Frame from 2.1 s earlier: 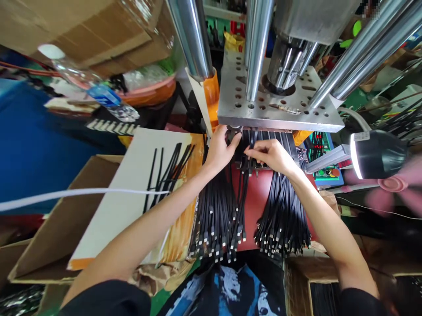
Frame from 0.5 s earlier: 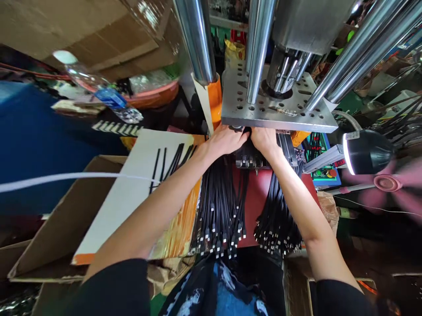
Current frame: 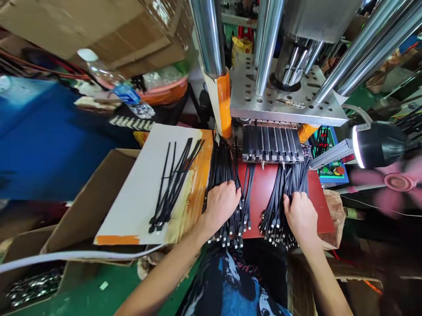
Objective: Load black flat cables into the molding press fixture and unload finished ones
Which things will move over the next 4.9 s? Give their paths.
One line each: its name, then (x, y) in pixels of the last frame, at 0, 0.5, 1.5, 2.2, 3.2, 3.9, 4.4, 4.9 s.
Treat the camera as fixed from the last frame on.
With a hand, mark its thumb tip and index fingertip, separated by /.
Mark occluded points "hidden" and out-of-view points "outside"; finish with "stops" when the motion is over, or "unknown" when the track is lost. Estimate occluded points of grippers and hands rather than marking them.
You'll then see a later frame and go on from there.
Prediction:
pair of black flat cables: hidden hidden (279, 231) (272, 220) (264, 142) (261, 137) (264, 134) (260, 146)
left hand: (237, 189)/(234, 194) (232, 187)/(229, 194) (277, 252)/(270, 261) (278, 206)/(282, 207) (256, 132)/(256, 123) (261, 166)/(269, 155) (269, 158)/(269, 141) (268, 125)/(271, 123)
right hand: (289, 197)/(294, 203) (298, 195)/(300, 206) (278, 223)/(275, 238) (272, 222)/(267, 219) (270, 143)/(275, 154) (262, 127)/(265, 132) (279, 149)/(267, 142) (276, 123)/(271, 121)

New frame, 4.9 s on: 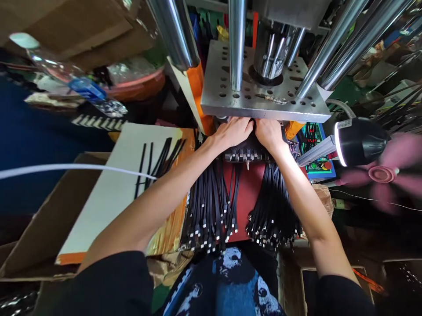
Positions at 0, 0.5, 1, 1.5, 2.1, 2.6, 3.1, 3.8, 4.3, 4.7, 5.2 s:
pair of black flat cables: hidden hidden hidden (253, 245) (259, 236) (265, 216) (257, 211) (266, 142) (264, 138) stops
left hand: (251, 124)/(255, 121) (227, 193)/(226, 198) (234, 195)/(232, 201) (258, 230)/(251, 241) (255, 239)/(256, 237) (266, 208)/(268, 211) (269, 189)/(262, 194) (257, 149)/(264, 135) (258, 164)/(267, 157) (259, 166)/(265, 157) (267, 170)/(269, 153)
right hand: (260, 122)/(256, 119) (279, 203)/(282, 211) (287, 222)/(289, 233) (251, 248)/(257, 262) (260, 224)/(261, 242) (265, 226)/(258, 221) (248, 216)/(250, 228) (260, 132)/(270, 141) (259, 127)/(267, 138) (263, 127)/(267, 135) (276, 138)/(266, 134)

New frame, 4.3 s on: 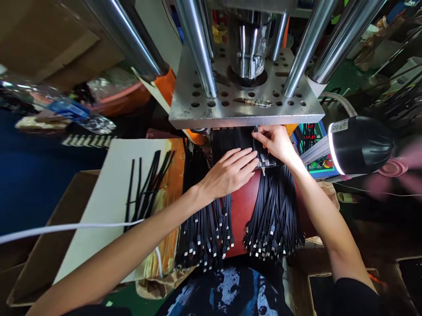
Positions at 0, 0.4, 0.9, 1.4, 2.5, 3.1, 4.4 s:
pair of black flat cables: hidden hidden hidden hidden (234, 245) (254, 247) (263, 151)
left hand: (251, 172)/(260, 163) (252, 174)/(259, 162) (261, 177)/(263, 158) (254, 136)/(253, 128) (237, 224)/(229, 235) (256, 278)/(248, 286) (261, 144)/(256, 155)
right hand: (248, 132)/(258, 142) (251, 132)/(259, 139) (268, 142)/(257, 137) (263, 131)/(257, 128) (261, 244)/(262, 263) (253, 241)/(252, 253) (260, 226)/(274, 237)

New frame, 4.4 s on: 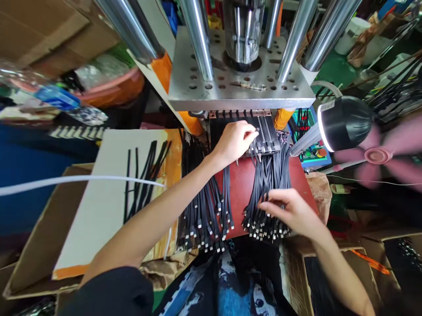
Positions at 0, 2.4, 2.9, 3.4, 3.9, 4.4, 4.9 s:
left hand: (257, 132)/(252, 143) (211, 238)/(216, 241) (210, 240)/(218, 228) (213, 238)/(220, 247) (209, 253)/(209, 233) (209, 241)/(205, 218) (216, 244)/(207, 218)
right hand: (257, 205)/(269, 215) (287, 222)/(288, 231) unknown

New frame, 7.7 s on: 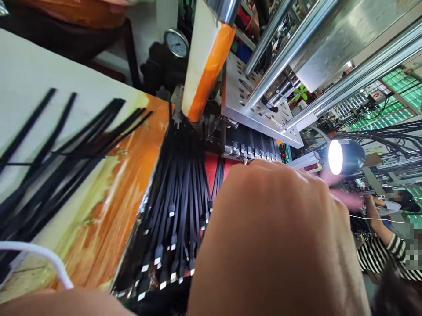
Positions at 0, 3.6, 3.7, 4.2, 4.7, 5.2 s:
bunch of molded black flat cables: (254, 143) (254, 143) (244, 138) (250, 139) (282, 251) (271, 265)

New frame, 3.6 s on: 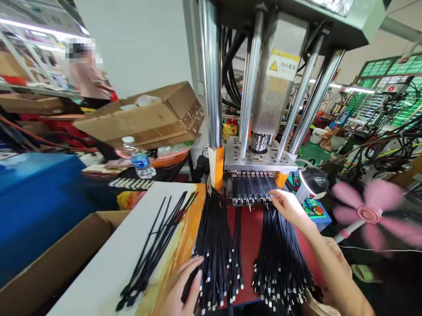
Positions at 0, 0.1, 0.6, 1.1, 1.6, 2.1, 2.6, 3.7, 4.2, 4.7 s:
bunch of molded black flat cables: (255, 187) (249, 187) (249, 188) (252, 257) (266, 284) outside (155, 243) (170, 234) stops
pair of black flat cables: hidden hidden hidden hidden hidden hidden hidden (216, 262) (250, 264) (245, 245)
left hand: (196, 273)/(203, 255) (194, 260)/(199, 250) (195, 257)/(199, 246) (253, 304)/(281, 275) (276, 309)/outside outside (138, 283)/(139, 268) (219, 239)/(216, 259) (257, 294)/outside (252, 221)/(252, 233)
right hand: (271, 197)/(268, 195) (263, 185)/(262, 180) (259, 177)/(257, 177) (269, 230)/(270, 237) (369, 267)/(374, 268) (253, 286)/(241, 289) (170, 212)/(178, 212) (281, 258)/(287, 275) (250, 265)/(249, 280) (250, 272)/(249, 286)

